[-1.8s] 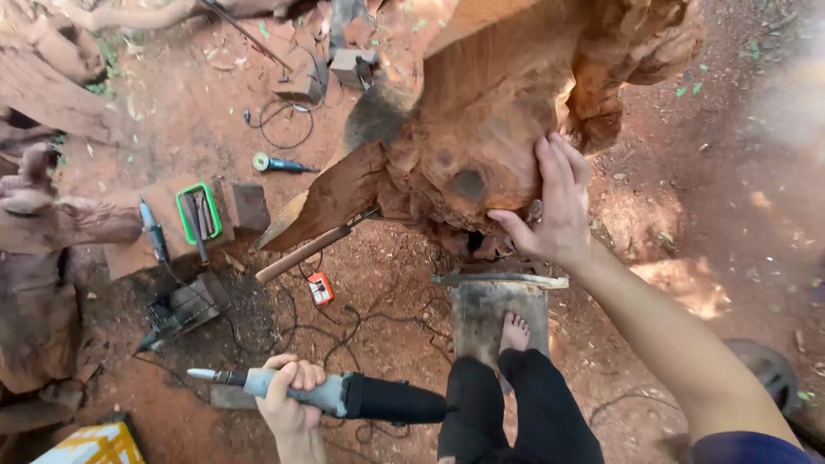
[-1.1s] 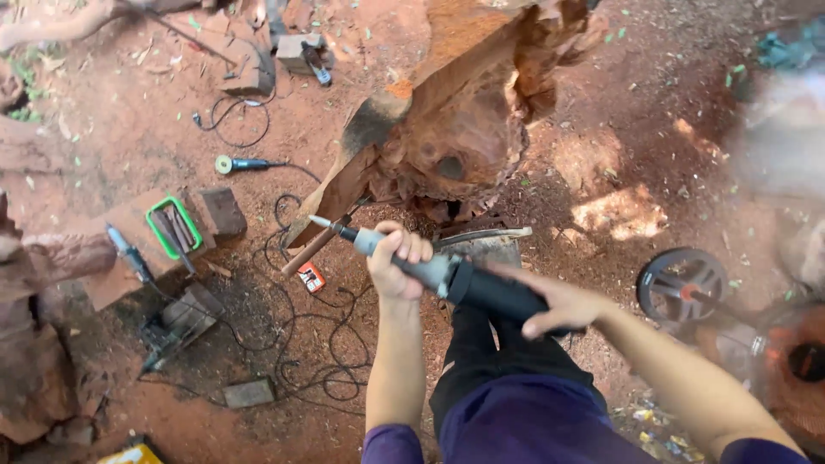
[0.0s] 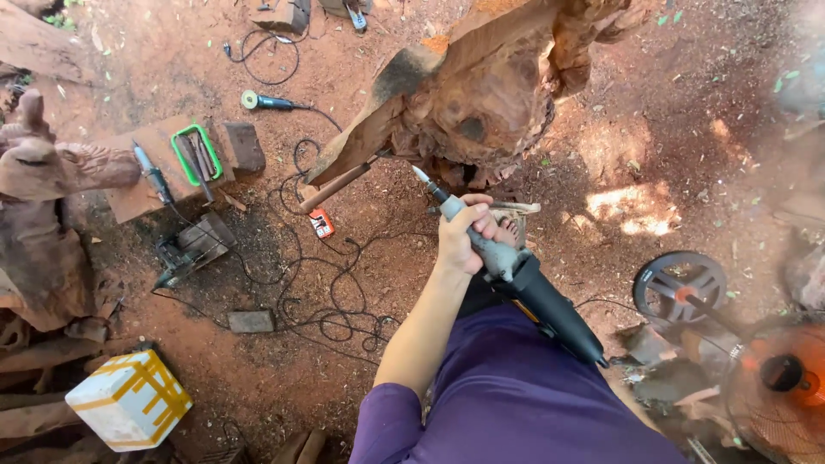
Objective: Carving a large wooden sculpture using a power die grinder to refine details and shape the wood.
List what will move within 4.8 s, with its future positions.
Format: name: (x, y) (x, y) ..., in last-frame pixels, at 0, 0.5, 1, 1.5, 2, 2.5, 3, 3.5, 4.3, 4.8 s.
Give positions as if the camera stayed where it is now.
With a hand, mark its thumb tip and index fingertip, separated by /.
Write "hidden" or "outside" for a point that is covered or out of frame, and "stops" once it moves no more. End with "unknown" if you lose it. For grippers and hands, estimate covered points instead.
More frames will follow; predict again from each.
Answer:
black and grey die grinder: (517, 273) (562, 259) (557, 239) (553, 238) (549, 237) (548, 234) (552, 233) (559, 232) (556, 230) (551, 249)
left hand: (487, 205)/(489, 199) (557, 172)/(555, 156) (560, 144)/(548, 152) (553, 146)/(544, 159) (540, 147)/(530, 157) (532, 148)/(519, 155) (523, 152)/(523, 145) (520, 153)/(531, 137) (513, 152)/(528, 140) (554, 161)/(544, 164)
right hand: (611, 354)/(620, 348) (597, 349)/(600, 272) (592, 328)/(596, 256) (586, 331)/(593, 260) (580, 328)/(587, 257) (584, 321)/(594, 246) (598, 317)/(602, 245) (608, 315)/(607, 240) (603, 317)/(604, 243) (571, 334)/(583, 265)

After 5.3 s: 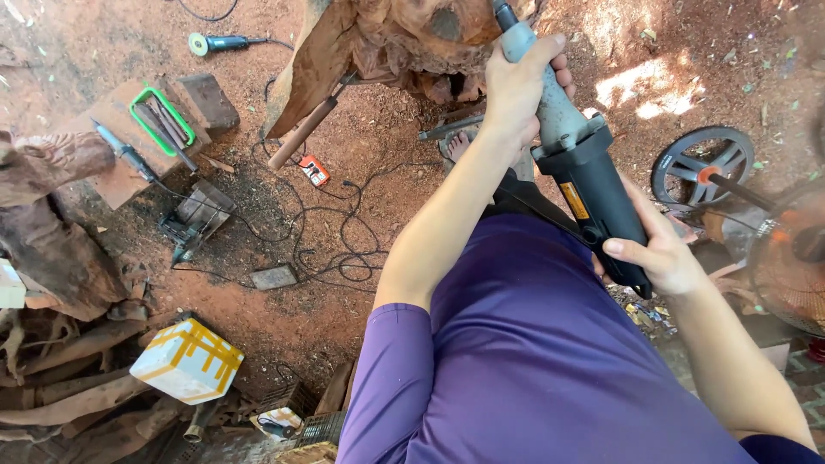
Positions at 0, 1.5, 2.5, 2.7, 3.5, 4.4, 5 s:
black and grey die grinder: (576, 157) (583, 149) (571, 146) (570, 145) (526, 137) (517, 141) (519, 147)
left hand: (563, 38)/(545, 40) (562, 39)/(546, 36) (556, 30)/(547, 42) (554, 30)/(544, 43) (535, 22)/(527, 28) (517, 29)/(508, 39) (509, 36)/(502, 44)
right hand: (607, 244)/(608, 167) (616, 240)/(620, 161) (604, 237)/(602, 161) (604, 236)/(600, 162) (548, 253)/(544, 179) (539, 251)/(544, 170) (541, 250)/(551, 166)

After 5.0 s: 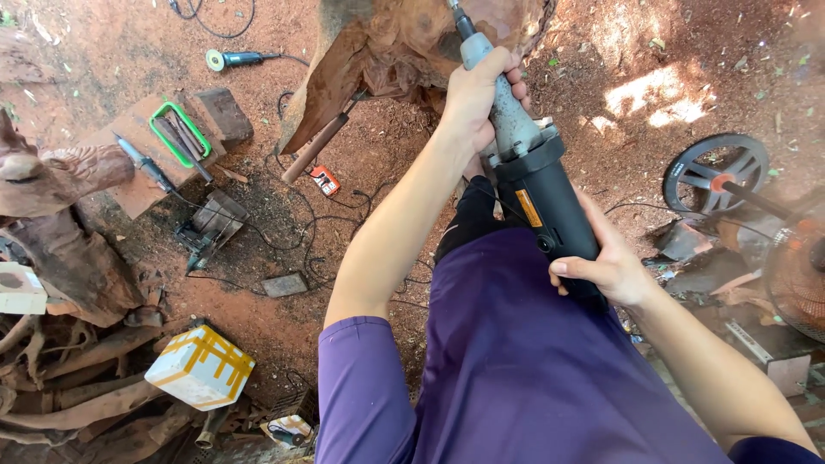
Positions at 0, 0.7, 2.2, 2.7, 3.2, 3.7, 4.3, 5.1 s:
black and grey die grinder: (530, 165) (531, 166) (516, 139) (513, 140) (512, 139) (514, 141) stops
left hand: (519, 59)/(512, 67) (515, 66)/(501, 73) (545, 15)/(527, 35) (535, 20)/(522, 31) (528, 24)/(529, 32) (527, 25)/(529, 31) (526, 25)/(532, 28) (519, 28)/(533, 24)
right hand: (552, 265)/(561, 183) (554, 264)/(564, 178) (524, 260)/(520, 209) (520, 261)/(519, 199) (520, 261)/(527, 181) (523, 261)/(531, 178) (528, 260)/(534, 178) (534, 258)/(541, 171)

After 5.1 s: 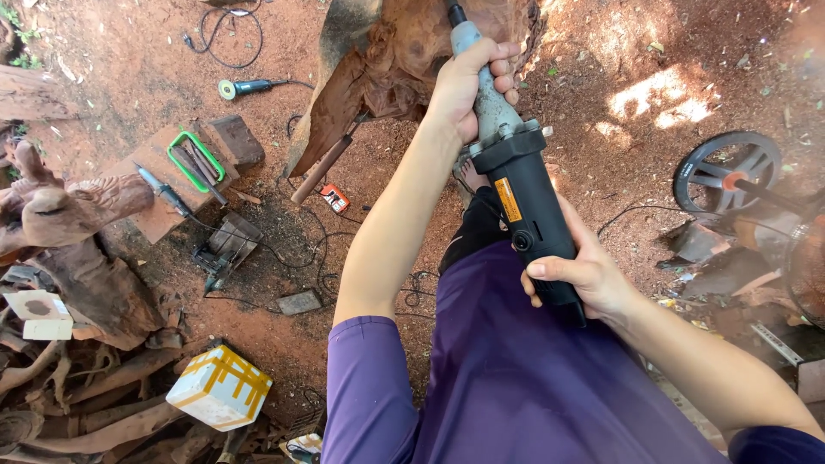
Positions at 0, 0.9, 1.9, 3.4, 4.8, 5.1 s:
right hand: (530, 269)/(534, 185) (533, 268)/(543, 180) (538, 266)/(547, 178) (542, 264)/(553, 175) (551, 263)/(559, 171) (552, 260)/(559, 170)

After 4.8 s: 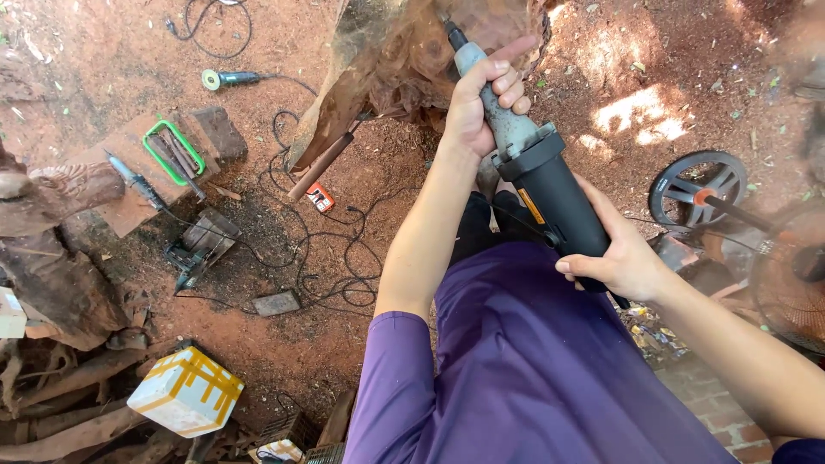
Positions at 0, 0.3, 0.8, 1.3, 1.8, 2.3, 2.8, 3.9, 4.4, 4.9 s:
black and grey die grinder: (534, 161) (534, 160) (537, 160) (542, 162) (506, 190) (546, 160) (546, 130) (542, 131) (547, 135) (540, 142)
left hand: (508, 65)/(533, 39) (507, 65)/(534, 38) (508, 66)/(533, 37) (507, 71)/(530, 41) (505, 73)/(493, 84) (492, 57)/(508, 34) (477, 54)/(493, 43) (480, 48)/(514, 26) (486, 46)/(514, 28) (483, 51)/(471, 66)
right hand: (558, 266)/(567, 177) (559, 264)/(567, 176) (563, 263)/(572, 174) (575, 264)/(583, 171) (531, 296)/(527, 223) (609, 266)/(612, 161) (621, 231)/(600, 120) (608, 236)/(597, 125) (622, 237)/(605, 132) (611, 243)/(600, 140)

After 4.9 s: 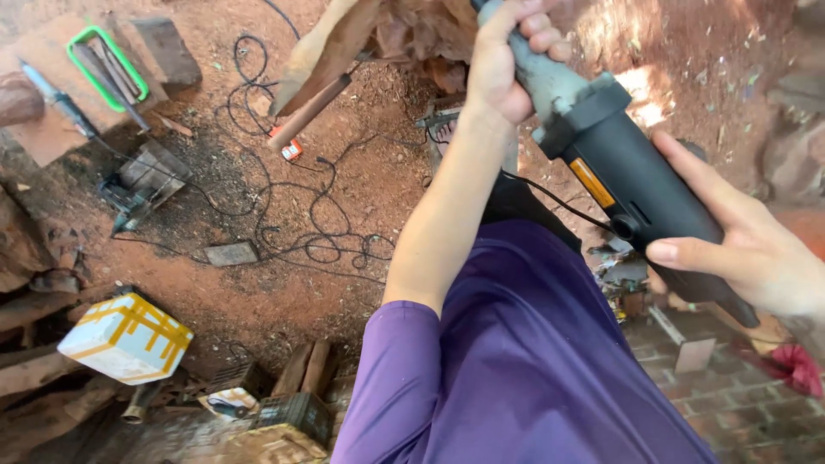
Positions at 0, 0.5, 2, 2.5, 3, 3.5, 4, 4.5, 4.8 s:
black and grey die grinder: (590, 125) (586, 126) (573, 135) (569, 136) (565, 137) (562, 140) (561, 142) (560, 147) (573, 173)
left hand: (541, 3)/(522, 20) outside (541, 5)/outside (541, 6)/outside (540, 9)/(550, 4) (541, 10)/(549, 5) (548, 11)/(556, 8) (562, 14)/(545, 25) (565, 46)/(573, 25)
right hand: (656, 249)/(656, 132) (648, 246)/(649, 133) (638, 257)/(631, 150) (634, 258)/(624, 155) (631, 259)/(619, 157) (630, 258)/(616, 159) (627, 258)/(610, 163) (621, 265)/(601, 169) (618, 293)/(619, 193)

